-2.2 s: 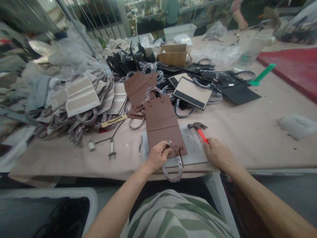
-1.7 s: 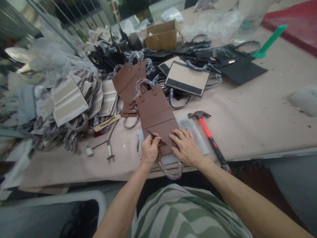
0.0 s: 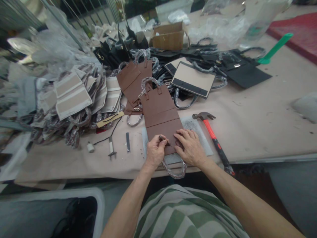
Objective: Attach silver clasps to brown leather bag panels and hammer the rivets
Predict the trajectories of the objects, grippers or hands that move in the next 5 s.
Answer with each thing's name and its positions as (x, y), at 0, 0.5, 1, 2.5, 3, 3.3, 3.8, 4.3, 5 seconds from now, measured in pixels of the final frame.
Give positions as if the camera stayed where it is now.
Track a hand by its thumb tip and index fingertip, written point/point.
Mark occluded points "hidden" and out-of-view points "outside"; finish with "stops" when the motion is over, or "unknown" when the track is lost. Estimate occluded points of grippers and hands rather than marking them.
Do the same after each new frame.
brown leather bag panel with handles: (162, 120) (162, 120) (162, 120) (162, 120) (162, 120) (162, 120) (162, 120) (166, 131) (211, 177)
thin steel hole punch: (163, 140) (164, 140) (168, 141) (168, 142) (154, 140) (146, 139) (135, 137) hidden hidden
left hand: (165, 140)/(166, 140) (165, 141)/(166, 140) (168, 143)/(171, 143) (170, 145)/(173, 145) unknown
right hand: (176, 146)/(174, 135) (176, 146)/(174, 136) (210, 138)/(213, 135) unknown

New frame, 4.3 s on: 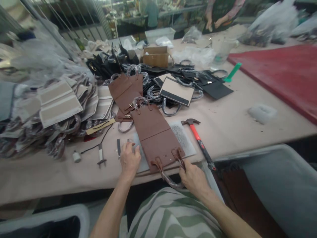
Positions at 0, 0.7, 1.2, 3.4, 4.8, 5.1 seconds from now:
brown leather bag panel with handles: (155, 135) (194, 171) (284, 222) hidden hidden hidden
brown leather bag panel with handles: (126, 91) (126, 91) (126, 91) (148, 128) (149, 132) (148, 131)
left hand: (136, 147)/(134, 144) (166, 145)/(165, 137) (228, 179)/(219, 172) (163, 162)/(160, 164) (169, 187)/(171, 183) (173, 186)/(171, 183)
right hand: (184, 168)/(183, 168) outside outside (176, 141)/(176, 134) (153, 158)/(151, 152) (153, 157)/(152, 150)

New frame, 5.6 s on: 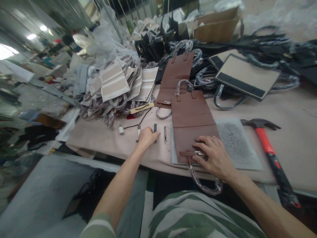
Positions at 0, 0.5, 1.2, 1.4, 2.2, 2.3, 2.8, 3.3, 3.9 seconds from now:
two-pronged steel punch: (139, 133) (139, 133) (144, 133) (150, 135) (159, 141) (165, 143) (186, 149) stops
left hand: (157, 132)/(152, 133) (152, 132)/(151, 133) (144, 136)/(141, 134) (149, 135)/(145, 133) (152, 144)/(149, 141) (156, 146)/(153, 143) (178, 155)/(177, 153) (180, 156)/(180, 153) (177, 157)/(177, 154)

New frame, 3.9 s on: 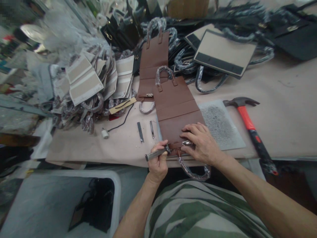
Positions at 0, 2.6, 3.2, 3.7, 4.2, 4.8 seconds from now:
claw hammer with red and black handle: (249, 124) (203, 153) (262, 125) (260, 134) stops
two-pronged steel punch: (158, 153) (163, 162) (169, 160) (173, 154) (190, 140) (220, 133)
left hand: (164, 152)/(164, 149) (171, 148)/(175, 145) (172, 149)/(174, 145) (171, 149)/(171, 146) (177, 142)/(174, 138) (199, 140)/(198, 137)
right hand: (182, 146)/(181, 136) (211, 174)/(230, 178) (261, 130)/(262, 134) (208, 147)/(206, 137) (214, 148)/(210, 146) (214, 147)/(205, 147)

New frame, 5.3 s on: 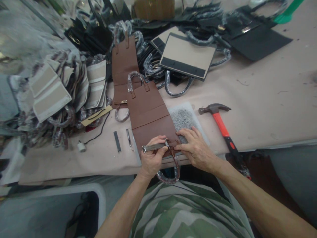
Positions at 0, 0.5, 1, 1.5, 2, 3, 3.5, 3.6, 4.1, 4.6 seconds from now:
claw hammer with red and black handle: (223, 130) (223, 130) (223, 130) (223, 130) (223, 130) (222, 127) (269, 135) (213, 162) (216, 158) (220, 119)
two-pronged steel punch: (155, 147) (158, 151) (161, 151) (162, 152) (162, 154) (170, 145) (173, 141) stops
left hand: (166, 146)/(165, 142) (169, 149)/(169, 145) (171, 150)/(171, 146) (171, 149)/(171, 146) (171, 149)/(171, 147) (173, 147)/(177, 147) stops
right hand: (181, 148)/(174, 149) (184, 149)/(174, 150) (187, 150)/(175, 151) (187, 151)/(175, 151) (185, 150)/(175, 150) (220, 133)/(221, 127) (239, 157)/(243, 162) (231, 178)/(242, 185) (221, 167)/(237, 177) (211, 126)/(209, 118)

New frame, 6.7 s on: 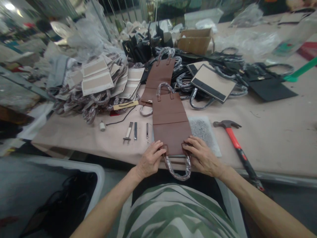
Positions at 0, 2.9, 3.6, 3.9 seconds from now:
brown leather bag panel with handles: (171, 122) (168, 140) stops

